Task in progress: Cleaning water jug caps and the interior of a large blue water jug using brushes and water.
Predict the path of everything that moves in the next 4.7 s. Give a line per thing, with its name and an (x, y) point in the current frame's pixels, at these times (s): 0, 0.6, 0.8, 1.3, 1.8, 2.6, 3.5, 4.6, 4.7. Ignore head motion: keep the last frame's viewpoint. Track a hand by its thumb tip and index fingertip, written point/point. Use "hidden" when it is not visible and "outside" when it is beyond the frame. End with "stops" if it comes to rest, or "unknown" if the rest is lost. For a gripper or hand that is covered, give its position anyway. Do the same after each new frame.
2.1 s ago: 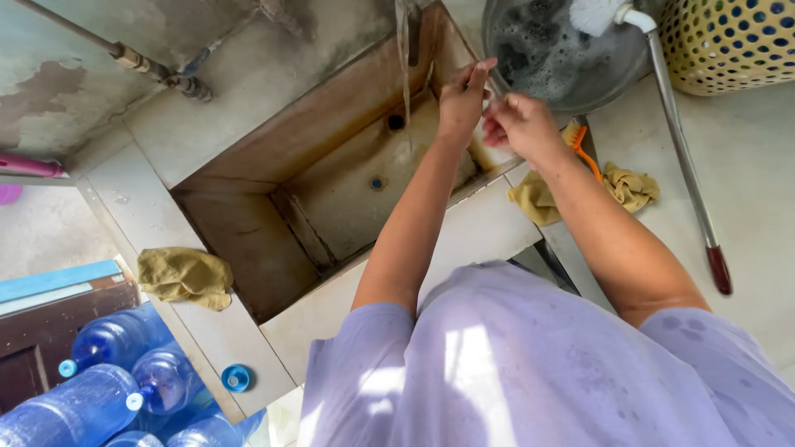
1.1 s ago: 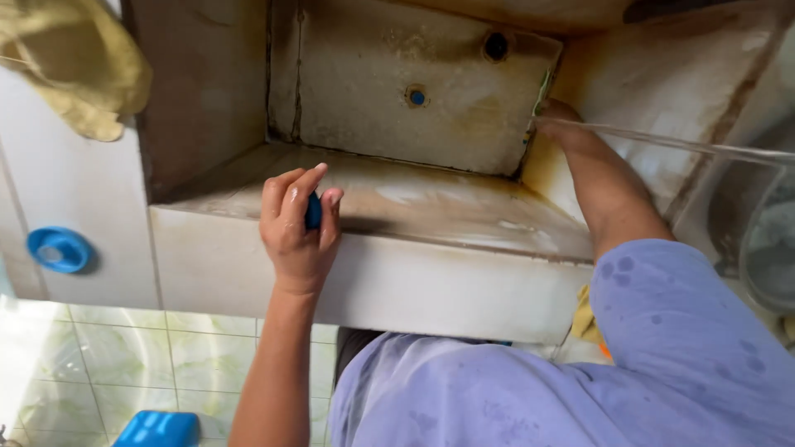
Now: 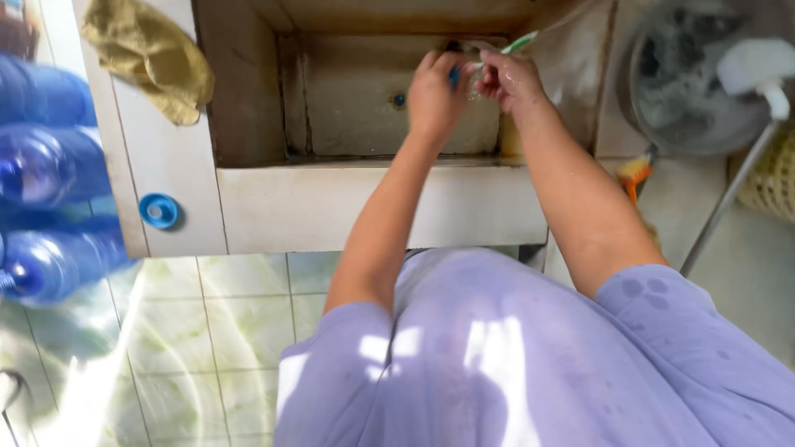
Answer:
blue ring-shaped jug cap: (453, 77) (465, 100) (468, 107) (474, 106) (448, 82) (451, 57) (448, 76) (469, 55) (472, 51)
white and green toothbrush: (507, 51) (742, 119) (641, 109) (683, 91) (484, 135) (514, 101) (485, 144) (519, 114) (517, 128)
left hand: (467, 68)/(462, 63) (515, 37)/(517, 48) (461, 66)/(483, 82) (448, 67)/(492, 76) (416, 48)/(465, 55) (423, 20)/(467, 32) (380, 8)/(465, 65) (436, 20)/(484, 1) (439, 16)/(486, 2)
right hand: (481, 58)/(484, 67) (755, 118)/(742, 101) (664, 126)/(673, 106) (679, 119)/(694, 81) (496, 154)/(493, 135) (536, 134)/(528, 106) (498, 163)/(496, 144) (530, 139)/(533, 120) (526, 151)/(532, 135)

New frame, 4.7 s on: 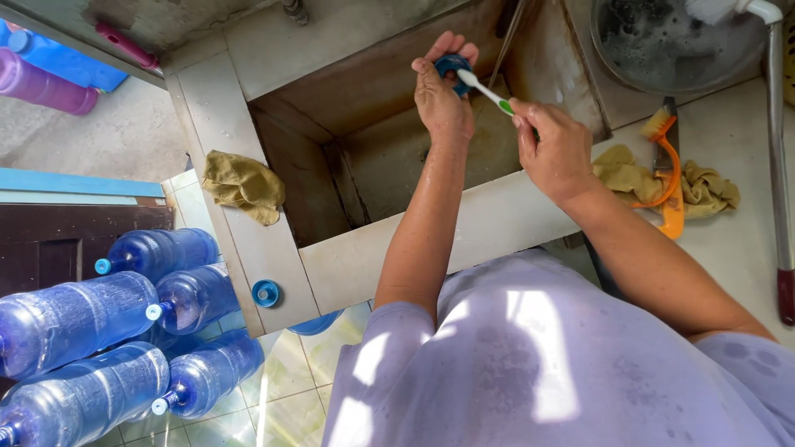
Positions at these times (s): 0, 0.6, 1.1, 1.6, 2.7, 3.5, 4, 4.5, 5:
blue ring-shaped jug cap: (453, 73) (469, 69) (465, 85) (461, 88) (458, 91) (501, 82) (555, 105) (541, 88) (555, 81)
white and green toothbrush: (502, 104) (494, 112) (499, 125) (511, 118) (500, 119) (543, 84) (692, 63) (608, 97) (599, 115)
left hand: (418, 61)/(449, 38) (415, 57)/(465, 37) (418, 58)/(468, 56) (416, 60)/(464, 68) (394, 78)/(464, 66) (487, 45)/(510, 47) (556, 106)/(571, 93) (522, 72)/(551, 69) (541, 67)/(563, 59)
right hand: (518, 118)/(515, 104) (505, 119)/(499, 120) (514, 137)/(513, 128) (531, 127)/(525, 118) (516, 129)/(512, 117) (555, 101)/(552, 87) (704, 81)/(693, 76) (622, 111)/(618, 99) (617, 125)/(612, 116)

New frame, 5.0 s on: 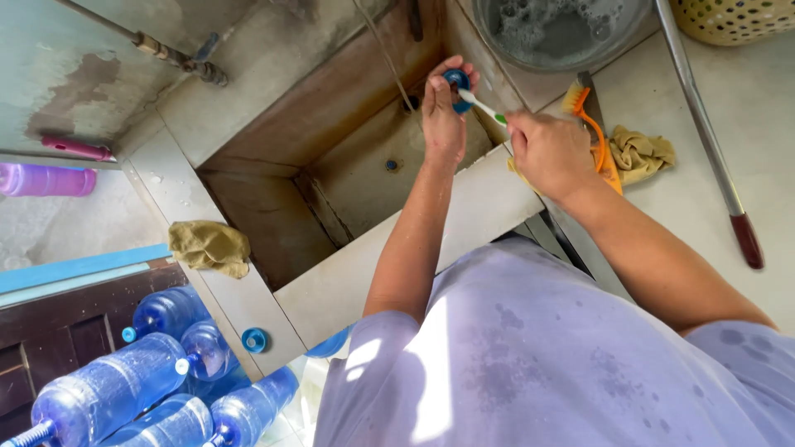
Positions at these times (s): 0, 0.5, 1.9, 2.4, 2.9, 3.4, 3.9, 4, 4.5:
blue ring-shaped jug cap: (456, 89) (456, 85) (449, 74) (452, 64) (449, 68) (449, 79) (457, 81) (467, 81) (457, 76)
white and green toothbrush: (498, 117) (490, 100) (484, 116) (472, 99) (491, 108) (558, 67) (477, 100) (481, 79) (486, 87)
left hand: (437, 80)/(458, 65) (433, 61)/(463, 52) (407, 51)/(450, 49) (419, 45)/(454, 51) (414, 38)/(460, 50) (419, 50)/(452, 60) (418, 58)/(465, 56) (430, 60)/(475, 58) (412, 54)/(460, 42)
right hand: (517, 123)/(511, 115) (506, 113)/(502, 98) (499, 127)/(494, 114) (483, 112)/(485, 101) (505, 123)/(502, 111) (574, 83)/(570, 77) (490, 110)/(488, 96) (494, 90)/(493, 80) (500, 104)/(497, 89)

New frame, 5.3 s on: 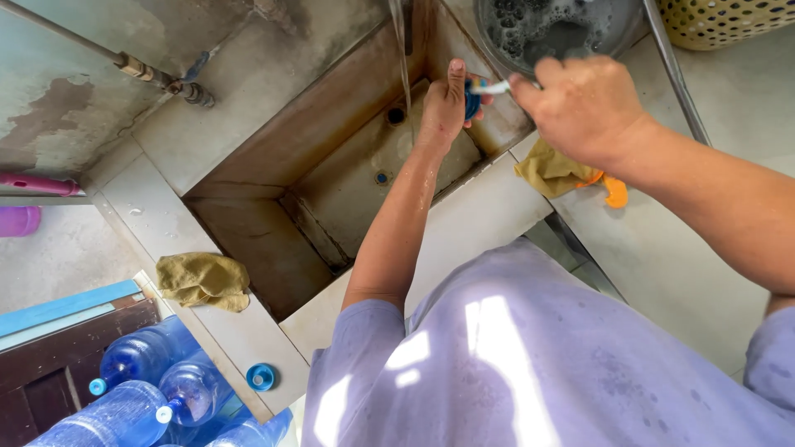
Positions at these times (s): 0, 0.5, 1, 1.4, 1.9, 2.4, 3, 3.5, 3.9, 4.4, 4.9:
blue ring-shaped jug cap: (472, 99) (446, 64) (456, 59) (434, 68) (399, 87) (399, 90) (429, 83) (428, 89) (420, 90) (410, 93) (416, 119)
white and green toothbrush: (503, 87) (507, 125) (487, 84) (460, 95) (444, 108) (436, 120) (463, 100) (558, 28) (564, 42) stops
left hand: (452, 59)/(482, 88) (415, 40)/(453, 44) (424, 50)/(462, 34) (399, 54)/(427, 42) (376, 69)/(394, 55) (375, 73)/(394, 58) (375, 59)/(433, 49) (376, 66)/(435, 61) (395, 83)/(409, 71) (378, 101)/(394, 90) (399, 109)/(409, 97)
right hand: (535, 96)/(518, 83) (528, 130)/(521, 124) (500, 98)/(499, 101) (473, 107)/(483, 115) (457, 117)/(464, 122) (447, 129)/(455, 131) (477, 108)/(480, 107) (577, 49)/(576, 29) (395, 61)/(399, 52) (413, 55)/(388, 77) (389, 96)/(397, 98)

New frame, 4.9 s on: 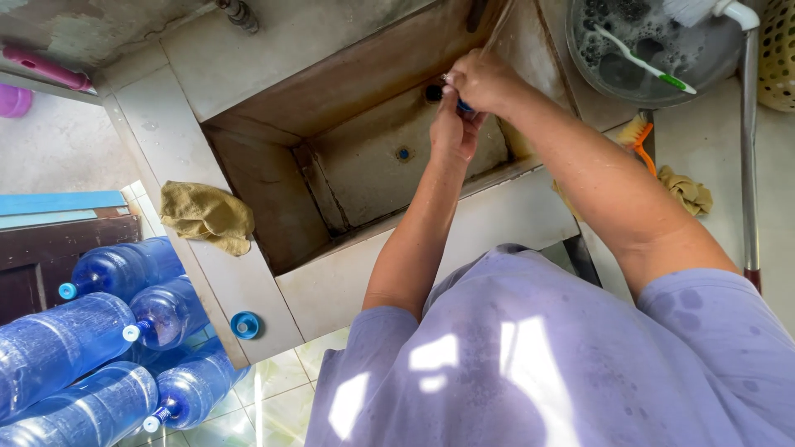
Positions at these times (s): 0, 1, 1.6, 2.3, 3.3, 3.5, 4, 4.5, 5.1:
blue ring-shaped jug cap: (465, 106) (447, 87) (480, 76) (439, 93) (461, 91) (451, 93) (483, 78) (458, 88) (463, 66)
left hand: (449, 90)/(463, 80) (441, 91)/(444, 83) (460, 80)/(476, 75) (417, 92)/(431, 84) (439, 76)/(457, 58) (453, 85)/(450, 83) (470, 76)/(473, 73) (451, 94)/(459, 69) (449, 49)/(453, 29)
right hand: (445, 74)/(452, 78) (449, 76)/(440, 71) (488, 95)/(481, 84) (463, 75)/(457, 85) (471, 78)/(464, 83) (464, 79)/(460, 73) (489, 77)/(489, 64) (467, 79)/(455, 68) (469, 49)/(456, 37)

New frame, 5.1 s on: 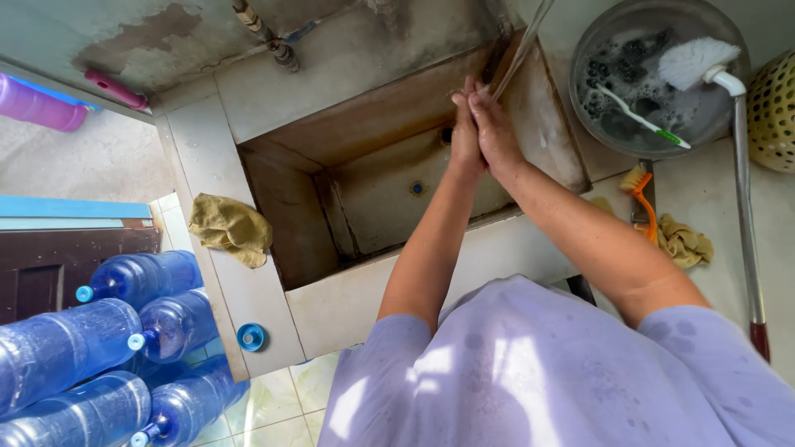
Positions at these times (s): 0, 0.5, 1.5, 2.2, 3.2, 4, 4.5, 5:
blue ring-shaped jug cap: (477, 109) (482, 92) (489, 124) (496, 114) hidden (302, 284) hidden hidden
left hand: (465, 94)/(469, 77) (458, 78)/(466, 62) (453, 100)/(475, 94) (465, 92)/(480, 86) (424, 147)/(432, 145) (280, 291)/(266, 288) outside outside
right hand: (482, 94)/(472, 83) (469, 81)/(465, 85) (506, 85)/(475, 104) (503, 85)/(490, 97) (428, 150)/(429, 157) (273, 286)/(264, 290) outside outside

